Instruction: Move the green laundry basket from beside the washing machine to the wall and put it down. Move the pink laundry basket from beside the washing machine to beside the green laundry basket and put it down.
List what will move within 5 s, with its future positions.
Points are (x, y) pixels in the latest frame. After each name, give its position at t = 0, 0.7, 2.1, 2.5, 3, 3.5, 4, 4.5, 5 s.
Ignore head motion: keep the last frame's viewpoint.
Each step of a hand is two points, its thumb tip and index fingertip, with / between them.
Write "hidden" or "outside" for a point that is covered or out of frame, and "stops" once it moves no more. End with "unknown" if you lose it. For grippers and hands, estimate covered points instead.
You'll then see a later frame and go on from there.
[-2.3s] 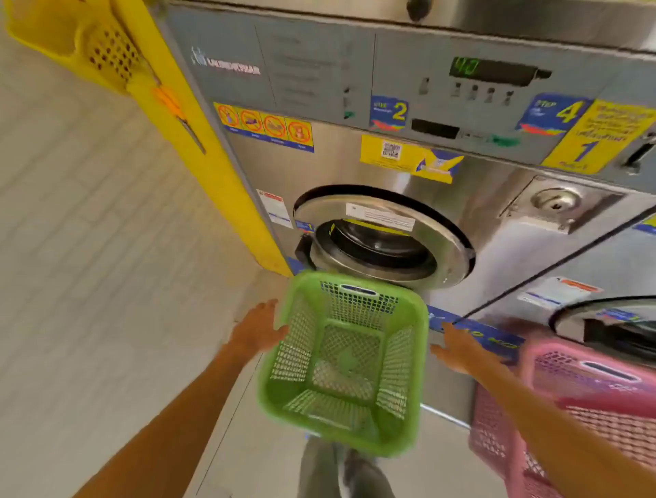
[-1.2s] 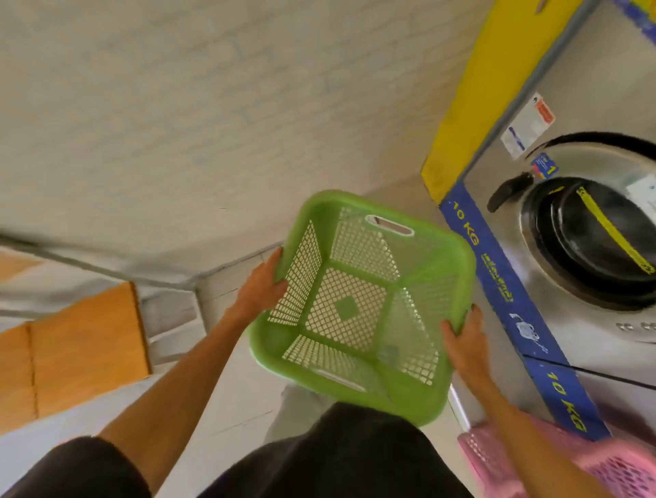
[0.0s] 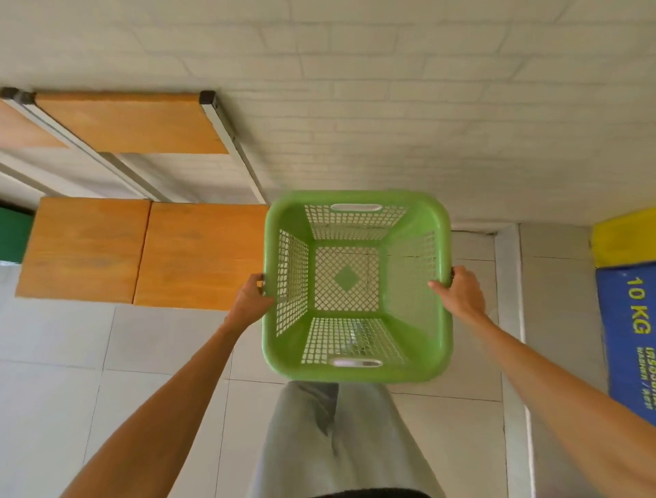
green laundry basket: (355, 284) (342, 269) (329, 256) stops
pink laundry basket: outside outside outside outside outside outside outside outside (509, 394)
left hand: (279, 299)/(264, 280) (286, 266)/(286, 260) (375, 309)/(370, 253) outside/(598, 460) outside outside outside outside (488, 413)/(467, 385)
right hand: (426, 282)/(444, 282) (402, 277)/(401, 265) (490, 377)/(516, 377) outside outside outside outside outside outside

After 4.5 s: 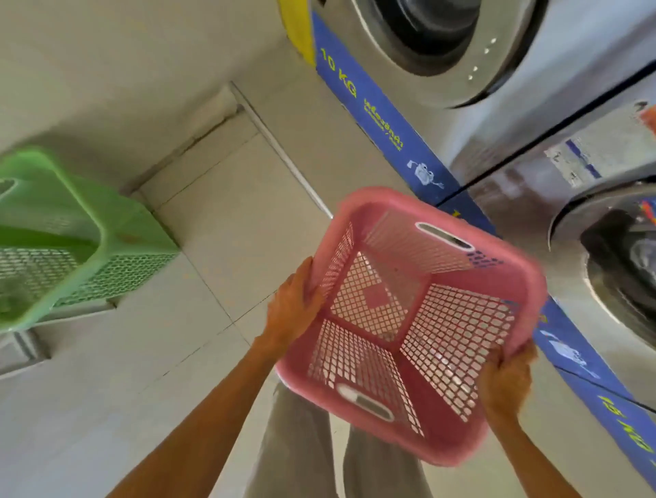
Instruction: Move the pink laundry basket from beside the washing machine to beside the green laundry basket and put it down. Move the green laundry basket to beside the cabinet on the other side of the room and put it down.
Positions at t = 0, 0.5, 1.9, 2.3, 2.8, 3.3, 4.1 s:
green laundry basket: (70, 243) (70, 243) (70, 243) (70, 243) (70, 243) (77, 239) (61, 257)
pink laundry basket: (408, 323) (273, 229) (196, 145) (184, 135) stops
left hand: (324, 282)/(310, 255) (116, 258)/(98, 249) (127, 168)/(118, 171) (75, 182)/(69, 190) outside outside outside
right hand: (498, 351)/(526, 342) (288, 176)/(302, 151) (210, 102)/(211, 80) (165, 119)/(172, 90) (67, 173)/(77, 157) (72, 208)/(74, 187) (46, 206)/(53, 191)

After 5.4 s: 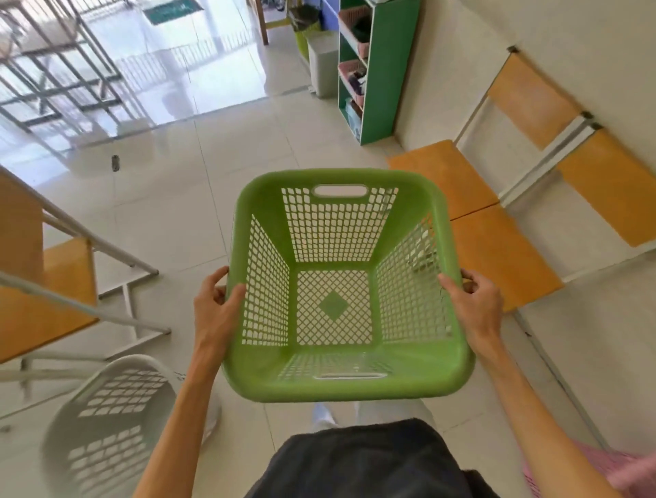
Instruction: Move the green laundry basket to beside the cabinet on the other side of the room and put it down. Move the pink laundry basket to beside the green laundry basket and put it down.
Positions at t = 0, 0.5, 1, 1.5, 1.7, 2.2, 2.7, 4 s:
green laundry basket: (343, 287) (331, 141) (336, 48) (366, 10) (387, 24) (400, 88) (402, 107) (402, 29)
left hand: (244, 287)/(229, 267) (252, 127)/(242, 121) (275, 31)/(269, 26) outside (358, 3)/(358, 1) (379, 69)/(377, 75) (383, 90)/(381, 94) (410, 34)/(424, 48)
right hand: (442, 275)/(449, 275) (404, 126)/(410, 132) (395, 43)/(401, 49) (406, 34)/(409, 35) (417, 53)/(420, 64) (410, 119)/(414, 125) (406, 141)/(412, 148) (415, 85)/(416, 107)

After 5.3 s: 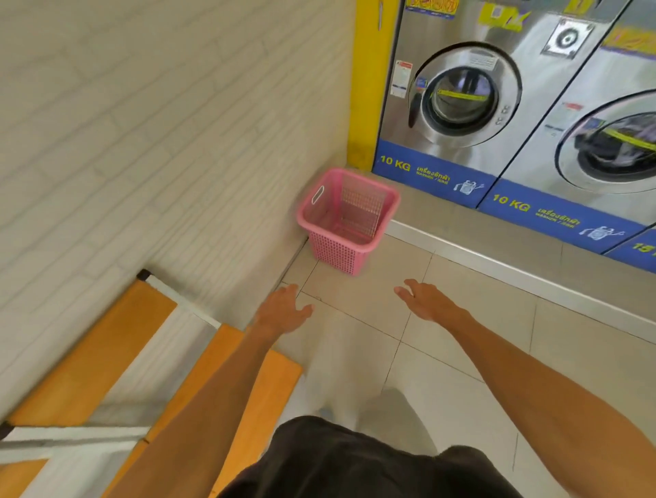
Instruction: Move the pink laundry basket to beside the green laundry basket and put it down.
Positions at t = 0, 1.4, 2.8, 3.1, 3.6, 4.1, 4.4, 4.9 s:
pink laundry basket: (346, 219) (346, 219) (417, 269) (474, 348) outside outside outside outside
left hand: (313, 305)/(296, 286) (353, 215)/(336, 224) (482, 312)/(474, 341) (607, 422)/(628, 477) outside unknown
right hand: (397, 288)/(408, 282) (377, 166)/(378, 161) (382, 208)/(370, 210) (417, 283)/(403, 283) (374, 457)/(351, 450) outside outside outside

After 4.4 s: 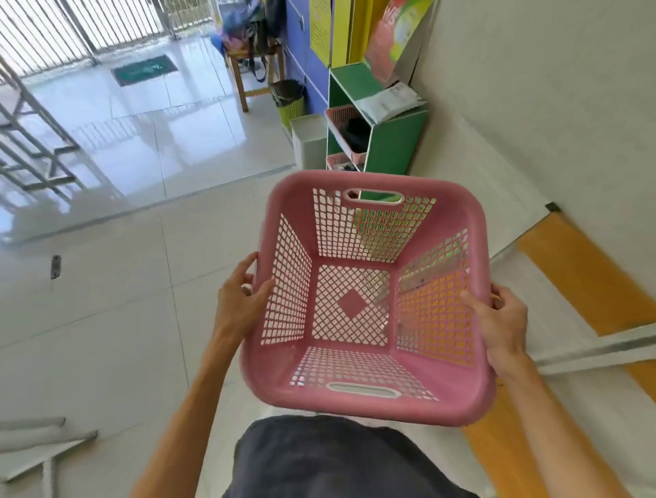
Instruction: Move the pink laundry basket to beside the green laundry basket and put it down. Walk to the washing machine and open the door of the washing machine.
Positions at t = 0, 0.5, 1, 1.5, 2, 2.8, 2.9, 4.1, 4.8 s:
pink laundry basket: (367, 299) (404, 178) (431, 157) (421, 191) (407, 223) (414, 193) (414, 193) hidden hidden
left hand: (273, 277)/(254, 249) (344, 138)/(350, 116) (390, 120)/(400, 106) (395, 156)/(398, 151) (381, 194)/(389, 187) (396, 176)/(390, 174) (395, 174)/(389, 171) outside outside
right hand: (463, 292)/(472, 284) (470, 213)/(476, 211) (473, 196)/(477, 202) (449, 228)/(453, 239) (423, 261)/(426, 267) (420, 217)/(416, 233) (418, 206)/(406, 227) outside unknown

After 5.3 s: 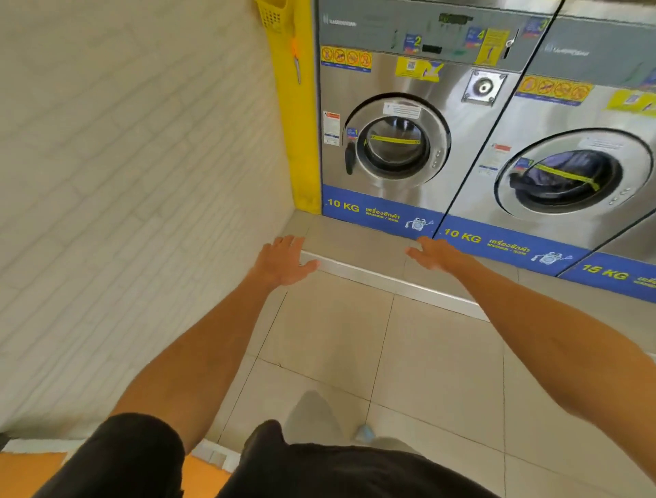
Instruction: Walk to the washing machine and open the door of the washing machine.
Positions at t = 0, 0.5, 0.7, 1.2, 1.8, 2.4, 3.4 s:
round steel washing machine door: (396, 143) (396, 143) (396, 143) (396, 143) (400, 148) (396, 154) (418, 184)
left hand: (316, 262)/(300, 239) (301, 157)/(294, 142) (308, 137)/(305, 122) (340, 100)/(347, 85) (338, 93)/(351, 82) (333, 98)/(349, 83) (343, 101)/(354, 82)
right hand: (408, 249)/(421, 242) (355, 170)/(368, 164) (348, 161)/(360, 156) (347, 145)/(359, 145) (346, 148)/(354, 155) (348, 166)/(353, 169) (394, 221)/(397, 218)

